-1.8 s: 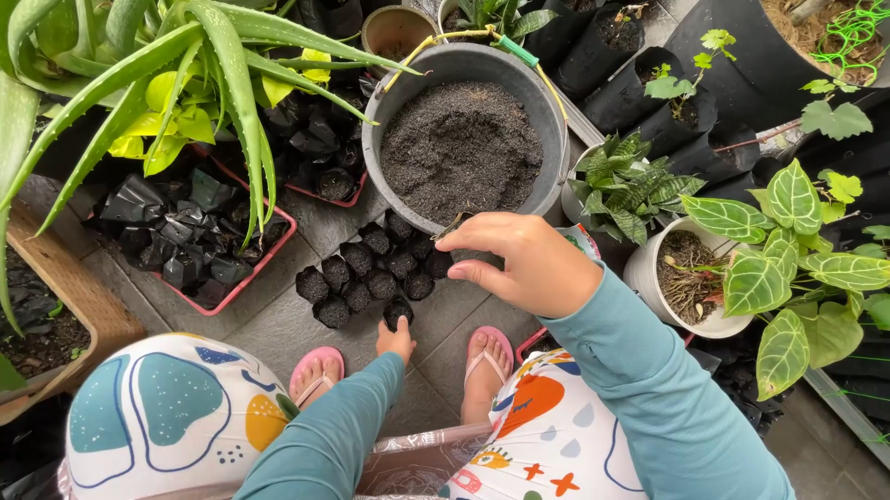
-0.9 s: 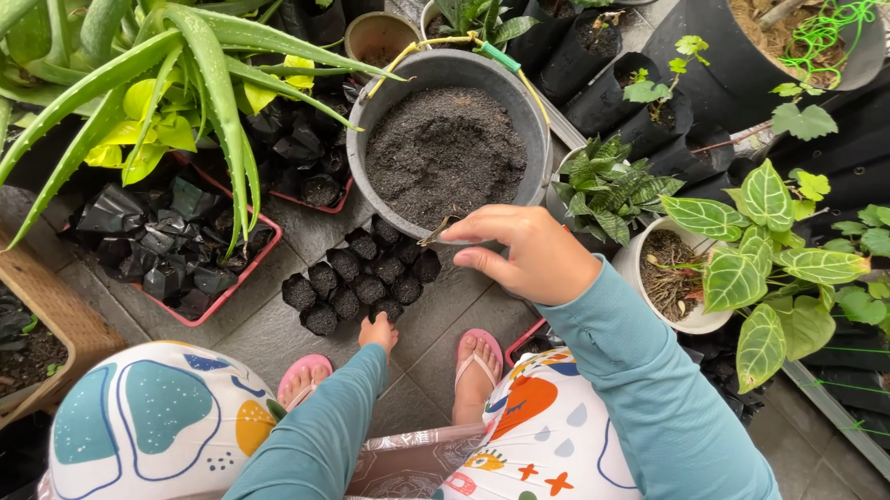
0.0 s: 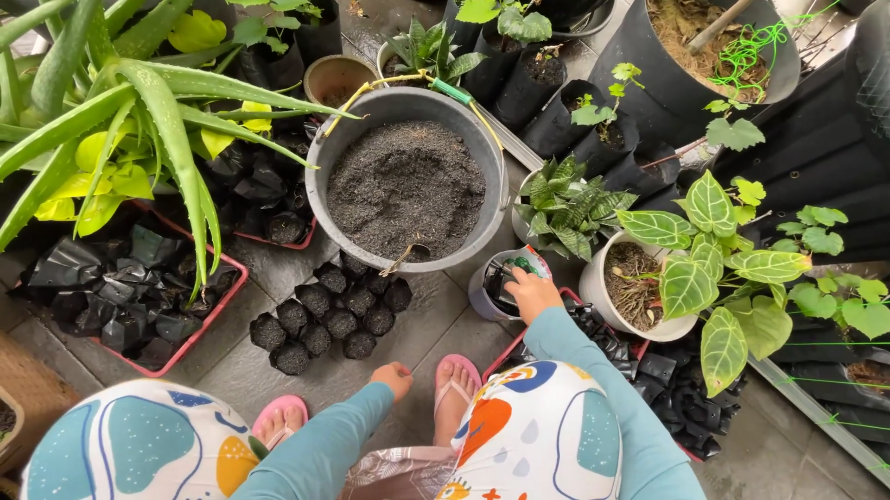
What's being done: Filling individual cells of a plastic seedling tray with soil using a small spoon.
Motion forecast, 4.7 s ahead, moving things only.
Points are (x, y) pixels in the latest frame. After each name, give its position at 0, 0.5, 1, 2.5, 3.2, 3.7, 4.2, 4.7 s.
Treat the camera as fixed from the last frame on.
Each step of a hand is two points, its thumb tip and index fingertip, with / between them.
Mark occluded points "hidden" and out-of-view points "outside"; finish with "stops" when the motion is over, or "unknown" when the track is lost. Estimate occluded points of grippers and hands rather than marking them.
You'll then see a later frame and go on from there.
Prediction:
small black seedling bag: hidden (510, 279) (509, 210) (382, 234) (406, 242) (400, 247) stops
left hand: (411, 377)/(408, 375) (431, 378)/(430, 377) (453, 262)/(454, 260) (368, 243)/(384, 216) (388, 260)/(386, 259) (385, 274)/(387, 261) (379, 278)/(372, 261) (380, 288)/(372, 264)
right hand: (523, 296)/(507, 286) (528, 289)/(523, 291) (513, 238)/(525, 230) (410, 271)/(406, 254) (421, 268)/(429, 258) (424, 287)/(429, 267) (430, 278)/(432, 258) (420, 281)/(426, 266)

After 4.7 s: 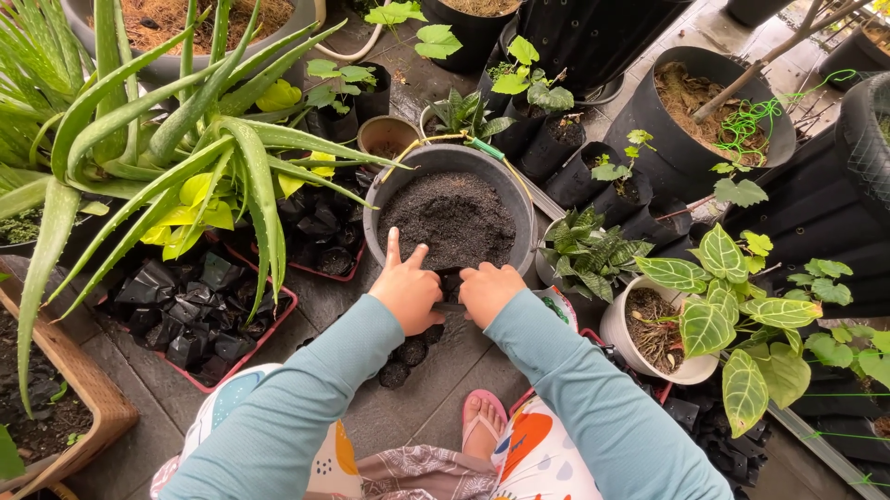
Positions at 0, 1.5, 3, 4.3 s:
metal spoon: hidden (445, 287) hidden (496, 262)
small black seedling bag: (449, 285) (436, 250) (413, 236) (425, 247)
left hand: (438, 319)/(430, 298) (404, 212)/(427, 226) (385, 211)/(413, 210) (396, 223)/(418, 226)
right hand: (469, 316)/(475, 303) (457, 262)/(439, 242) (451, 288)/(453, 281) (508, 248)/(503, 258)

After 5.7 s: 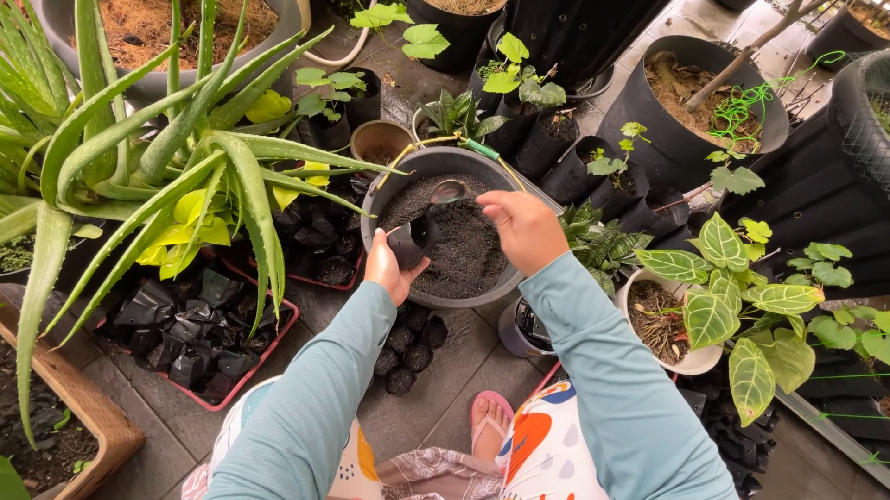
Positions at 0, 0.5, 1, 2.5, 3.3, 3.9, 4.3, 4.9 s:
metal spoon: (460, 194) (505, 225) (479, 263) (517, 262) (515, 251) (464, 228) (439, 223) (475, 240)
right hand: (489, 208)/(481, 202) (512, 226)/(510, 222) (489, 250)/(483, 256) (548, 248)/(531, 252) (548, 227)/(530, 237) (501, 195)/(482, 211) (464, 227)/(456, 230) (507, 221)/(496, 230)

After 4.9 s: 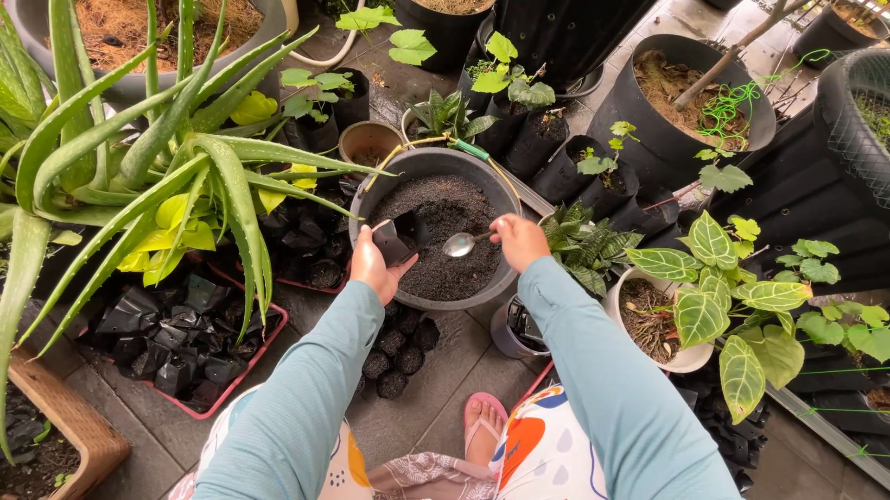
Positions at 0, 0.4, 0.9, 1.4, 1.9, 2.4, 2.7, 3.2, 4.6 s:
metal spoon: (469, 242) (455, 269) (482, 262) (510, 264) (504, 253) (470, 232) (431, 225) (437, 219) (486, 265)
small black seedling bag: (399, 239) (401, 243) (402, 244) (402, 245) (405, 246) (410, 251) (418, 249) (417, 247) (395, 241)
left hand: (363, 219)/(378, 230) (368, 224)/(394, 218) (368, 226)/(395, 218) (369, 227)/(396, 220) (370, 227)/(395, 223) (380, 230)/(404, 227) (387, 228)/(413, 231) (386, 229)/(416, 232) (359, 222)/(375, 235)
right hand: (500, 223)/(489, 231) (473, 253)/(459, 262) (511, 244)/(497, 252) (537, 246)/(521, 254) (532, 231)/(516, 242) (517, 196)/(497, 211) (455, 226)/(448, 228) (454, 223)/(449, 222) (514, 240)/(498, 251)

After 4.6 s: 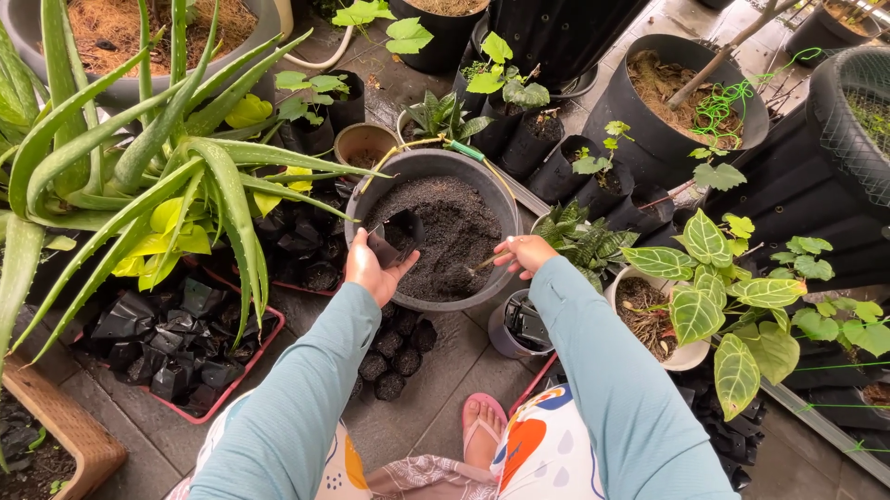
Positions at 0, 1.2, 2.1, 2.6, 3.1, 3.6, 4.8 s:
metal spoon: (485, 264) (501, 265) (438, 227) (432, 220) (482, 254) (462, 269) (496, 235)
small black seedling bag: (394, 240) (399, 240) (414, 249) (413, 243) (388, 237) (402, 240) (400, 249)
left hand: (357, 222)/(374, 235) (365, 224)/(379, 231) (384, 232)/(404, 232) (382, 227)/(408, 230) (356, 222)/(368, 231) (371, 230)/(381, 234) (369, 233)/(392, 228)
right hand: (513, 239)/(496, 250) (538, 240)/(521, 249) (469, 204)/(456, 216) (453, 227)/(447, 226) (495, 225)/(496, 231) (473, 252)/(463, 263) (548, 200)/(526, 213)

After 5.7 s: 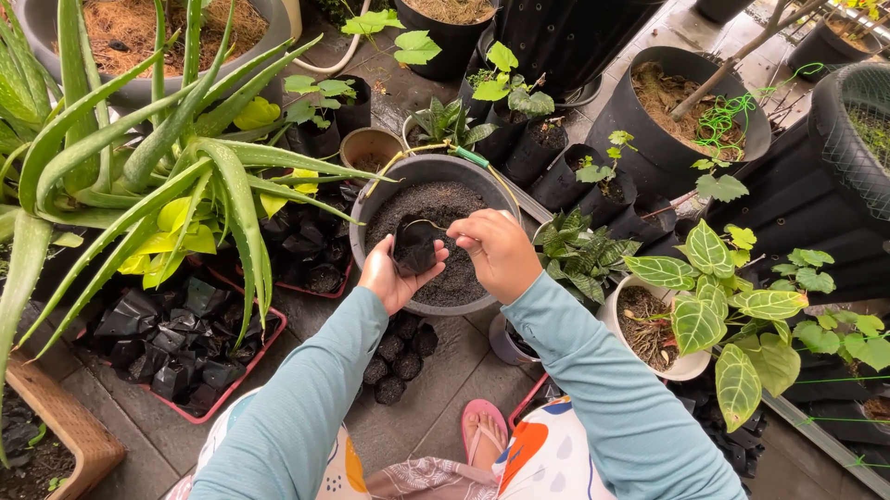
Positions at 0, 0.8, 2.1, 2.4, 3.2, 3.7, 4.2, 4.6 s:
metal spoon: (432, 225) (455, 267) (494, 285) (494, 258) (436, 221) (431, 230) (480, 206) (481, 279)
small black seedling bag: (414, 247) (393, 240) (401, 250) (406, 257) (420, 252) (415, 253) (399, 245) (402, 250)
left hand: (389, 234)/(425, 234) (359, 230)/(375, 240) (370, 232)/(380, 244) (376, 237)/(388, 249) (393, 234)/(424, 238) (385, 235)/(411, 237) (368, 225)/(380, 239) (376, 227)/(385, 239)
right hand: (457, 238)/(448, 234) (483, 253)/(471, 259) (521, 249)/(508, 262) (538, 221)/(518, 237) (459, 238)/(453, 234) (450, 246)/(443, 240) (516, 197)/(504, 201) (503, 256)/(495, 265)

